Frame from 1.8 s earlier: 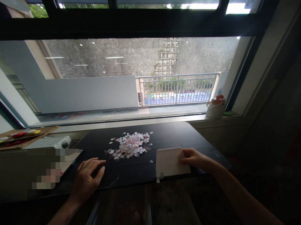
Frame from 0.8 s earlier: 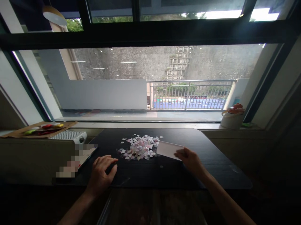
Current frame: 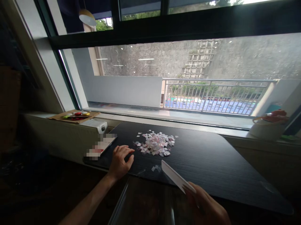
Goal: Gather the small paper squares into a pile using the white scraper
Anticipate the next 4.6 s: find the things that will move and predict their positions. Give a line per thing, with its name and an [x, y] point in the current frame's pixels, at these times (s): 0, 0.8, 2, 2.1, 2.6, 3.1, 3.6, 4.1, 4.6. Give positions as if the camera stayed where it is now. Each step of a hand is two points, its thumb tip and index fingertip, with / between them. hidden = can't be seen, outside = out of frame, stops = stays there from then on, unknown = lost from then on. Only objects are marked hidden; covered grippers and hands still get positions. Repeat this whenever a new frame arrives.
white plastic scraper: [176, 177] [208, 182] [175, 165] [174, 167] [171, 167] [164, 164] [166, 166] [183, 152] [186, 155]
right hand: [191, 192]/[184, 185] [217, 189]/[216, 187] [183, 168]/[181, 166] [181, 171]/[179, 167] [179, 170]/[176, 166] [171, 167]/[169, 164] [172, 172]/[172, 171] [189, 156]/[187, 155] [196, 159]/[194, 158]

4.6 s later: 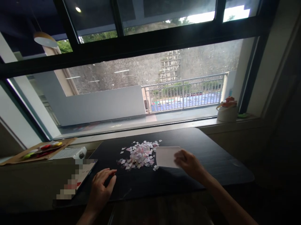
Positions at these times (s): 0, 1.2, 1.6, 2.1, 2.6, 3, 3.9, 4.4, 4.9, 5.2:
white plastic scraper: [169, 157] [182, 159] [185, 160] [189, 162] [190, 162] [190, 162] [186, 162] [178, 165] [181, 174] [179, 160]
left hand: [115, 175]/[116, 172] [154, 180]/[162, 174] [162, 176]/[167, 172] [166, 167]/[167, 173] [157, 162]/[156, 166] [151, 163]/[151, 165] [130, 176]/[131, 170] stops
right hand: [178, 158]/[177, 158] [191, 162]/[190, 164] [196, 163]/[196, 165] [199, 164]/[196, 163] [198, 164]/[195, 163] [199, 165]/[196, 164] [194, 165]/[190, 162] [187, 168]/[183, 164] [190, 175]/[186, 171] [186, 162]/[185, 159]

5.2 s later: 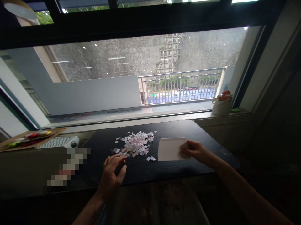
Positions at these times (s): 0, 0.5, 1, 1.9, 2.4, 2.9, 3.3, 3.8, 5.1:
white plastic scraper: [173, 149] [167, 146] [162, 154] [170, 147] [156, 146] [156, 148] [150, 154] [152, 161] [152, 159]
left hand: [124, 165]/[126, 159] [124, 166]/[127, 158] [124, 166]/[127, 158] [124, 166]/[127, 158] [124, 166]/[127, 158] [125, 166]/[128, 158] [124, 166]/[128, 158] [124, 167]/[129, 161] [109, 162]/[112, 159]
right hand: [179, 152]/[178, 149] [173, 148]/[172, 145] [169, 155]/[167, 152] [176, 150]/[176, 149] [162, 151]/[164, 153] [161, 152]/[161, 153] [158, 157]/[159, 160] [160, 163]/[159, 165] [159, 162]/[160, 164]

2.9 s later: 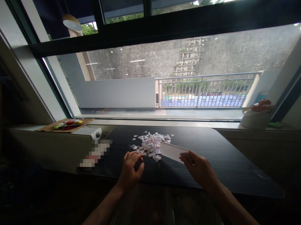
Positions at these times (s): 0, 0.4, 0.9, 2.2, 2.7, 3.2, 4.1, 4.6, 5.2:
white plastic scraper: [174, 153] [168, 157] [170, 165] [170, 163] [163, 164] [167, 166] [159, 172] [177, 158] [169, 154]
left hand: [142, 163]/[145, 157] [142, 163]/[145, 157] [141, 164]/[146, 160] [127, 156]/[130, 154] stops
right hand: [180, 157]/[180, 159] [177, 162]/[177, 166] [179, 169]/[177, 171] [178, 168]/[178, 170] [169, 167]/[169, 167] [174, 169]/[173, 168] [168, 174]/[168, 174] [184, 164]/[181, 162] [182, 158]/[180, 160]

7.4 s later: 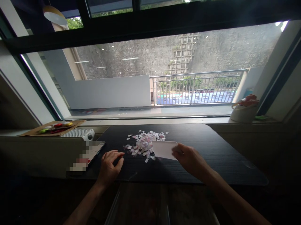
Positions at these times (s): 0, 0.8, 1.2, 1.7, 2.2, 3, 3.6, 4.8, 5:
white plastic scraper: [166, 150] [175, 152] [161, 155] [160, 163] [163, 157] [159, 166] [178, 147] [170, 150] [180, 156]
left hand: [122, 158]/[124, 155] [146, 168]/[151, 165] [134, 164]/[137, 162] [124, 155]/[127, 152] stops
right hand: [175, 152]/[173, 154] [185, 155]/[182, 156] [170, 159]/[169, 161] [167, 164]/[167, 165] [169, 161]/[170, 160] [166, 169]/[165, 167] [183, 154]/[183, 153] [177, 151]/[176, 148] [186, 154]/[184, 153]

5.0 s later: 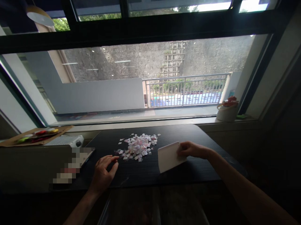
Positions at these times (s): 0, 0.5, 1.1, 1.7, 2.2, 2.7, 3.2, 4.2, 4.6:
white plastic scraper: [171, 157] [170, 164] [175, 153] [158, 149] [161, 156] [163, 157] [170, 161] [167, 169] [164, 173]
left hand: [117, 162]/[118, 159] [117, 163]/[118, 158] [117, 163]/[118, 159] [115, 163]/[118, 158] [121, 178]/[127, 172] [122, 181]/[129, 175] stops
right hand: [177, 155]/[175, 153] [178, 162]/[174, 160] [182, 154]/[181, 153] [165, 152]/[164, 152] [168, 157]/[169, 159] [170, 160]/[170, 161] [177, 165]/[178, 167] [176, 172]/[175, 173] [171, 176]/[172, 181]

